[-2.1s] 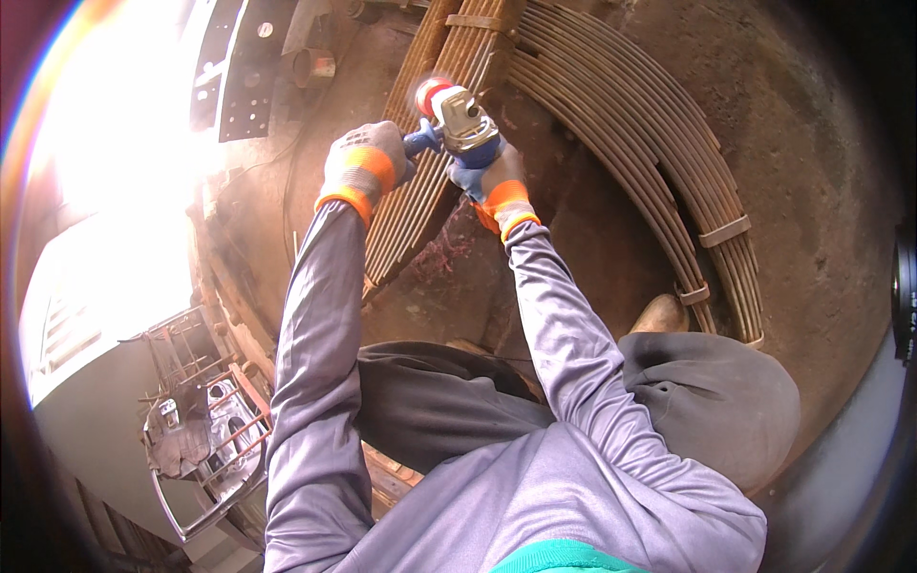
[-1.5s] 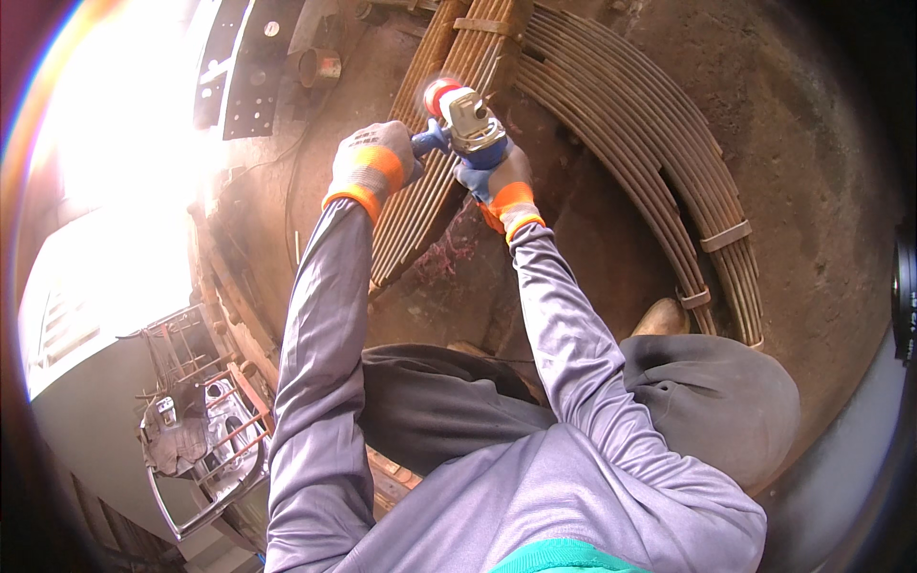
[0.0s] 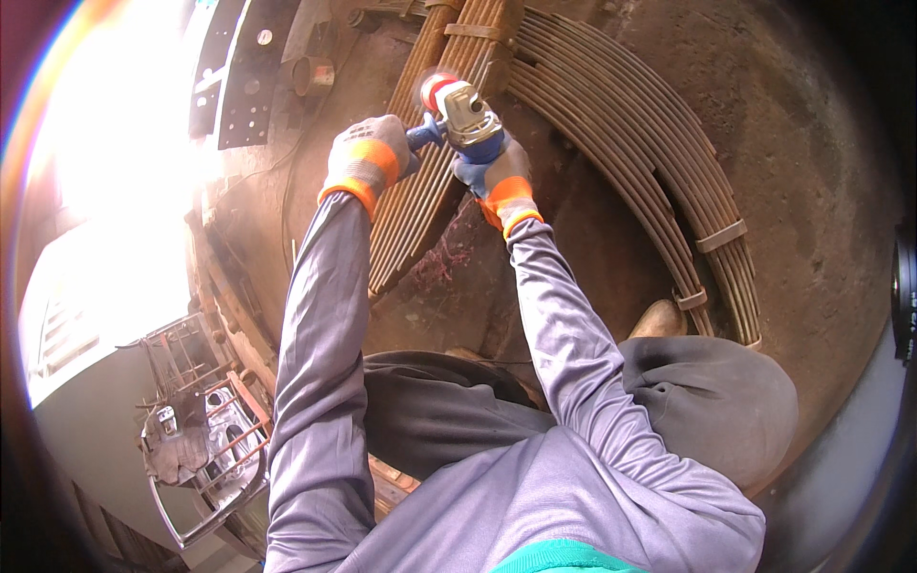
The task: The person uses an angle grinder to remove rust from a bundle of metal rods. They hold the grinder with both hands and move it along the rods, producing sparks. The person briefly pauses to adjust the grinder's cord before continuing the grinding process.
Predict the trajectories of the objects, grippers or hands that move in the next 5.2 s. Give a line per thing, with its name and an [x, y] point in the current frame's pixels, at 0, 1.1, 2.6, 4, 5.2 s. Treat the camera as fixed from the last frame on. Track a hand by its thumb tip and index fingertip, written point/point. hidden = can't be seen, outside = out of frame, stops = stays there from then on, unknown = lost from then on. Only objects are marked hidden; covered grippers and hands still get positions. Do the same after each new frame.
blue angle grinder with red wire brush: [473, 129] [480, 121] [485, 91] [481, 92] [459, 163]
left hand: [403, 156]/[395, 153] [408, 148]/[398, 144] [418, 115]/[404, 108] [421, 127]/[406, 120] [381, 156]/[377, 146]
right hand: [455, 162]/[470, 142] [460, 152]/[476, 134] [464, 123]/[482, 105] [469, 125]/[481, 105] [424, 188]/[437, 182]

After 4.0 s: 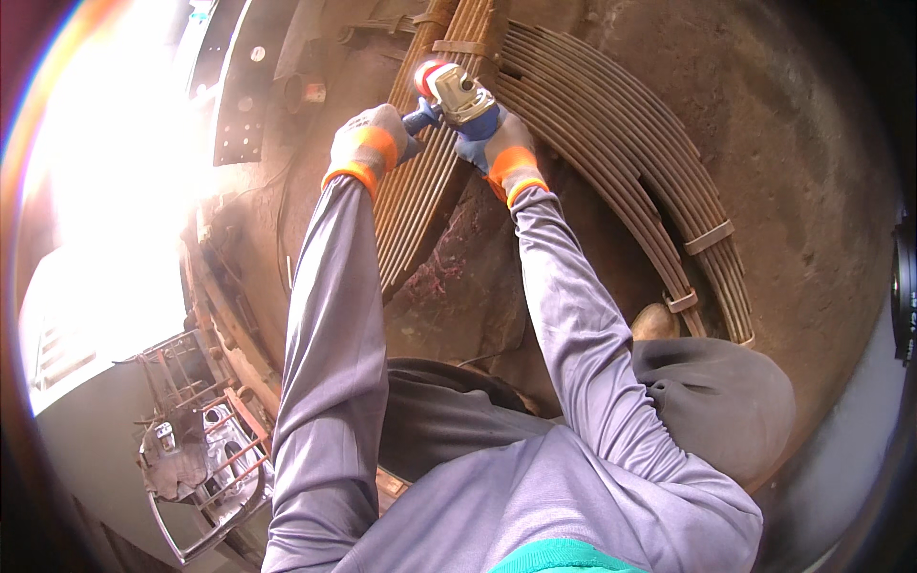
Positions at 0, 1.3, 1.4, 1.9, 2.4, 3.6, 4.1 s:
blue angle grinder with red wire brush: [470, 107] [449, 178] [447, 175] [433, 173] [434, 155] [426, 201] [425, 213]
left hand: [412, 143]/[397, 136] [374, 173]/[370, 162] [374, 169]/[369, 159] [363, 159]/[360, 149] [366, 120]/[365, 113] [353, 188]/[354, 178] [352, 195]/[354, 192]
right hand: [459, 140]/[470, 120] [416, 203]/[429, 197] [418, 197]/[428, 189] [400, 199]/[412, 191] [396, 175]/[409, 168] [392, 223]/[406, 217] [391, 232]/[407, 225]

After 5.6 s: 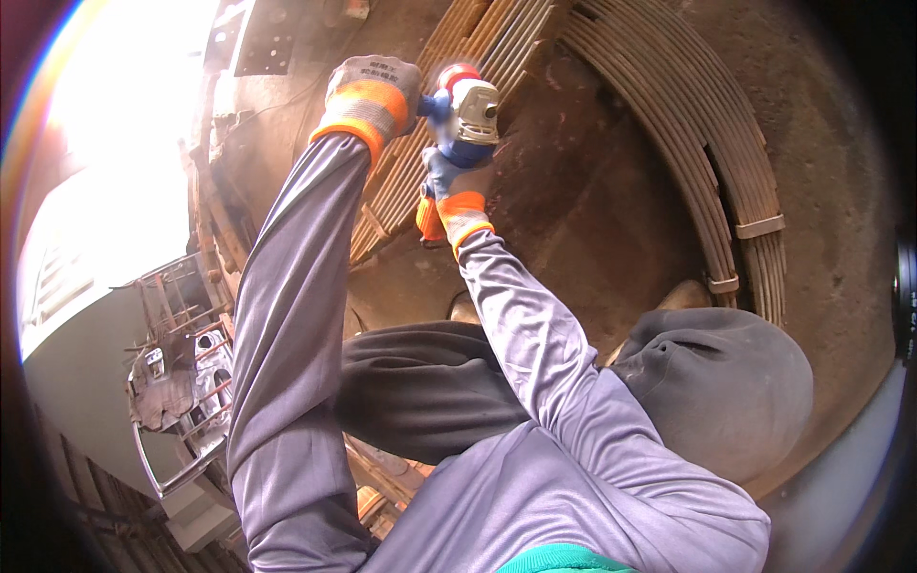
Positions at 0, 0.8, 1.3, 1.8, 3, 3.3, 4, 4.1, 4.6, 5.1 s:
blue angle grinder with red wire brush: [468, 133] [476, 122] [476, 125] [462, 153] [451, 183] [477, 161] [496, 138] [490, 148] [444, 204] [450, 193]
left hand: [395, 107]/[394, 99] [399, 89]/[395, 84] [396, 89]/[393, 84] [385, 127]/[386, 120] [377, 170]/[377, 161] [398, 141]/[397, 132] [414, 105]/[413, 94] [409, 122]/[407, 113] [371, 205]/[371, 196] [372, 198]/[372, 189]
right hand: [428, 148]/[445, 142] [433, 138]/[451, 132] [428, 139]/[448, 135] [420, 166]/[442, 159] [414, 197]/[431, 191] [438, 175]/[453, 171] [449, 149]/[468, 143] [445, 162]/[464, 157] [418, 222]/[437, 202] [425, 212]/[444, 187]

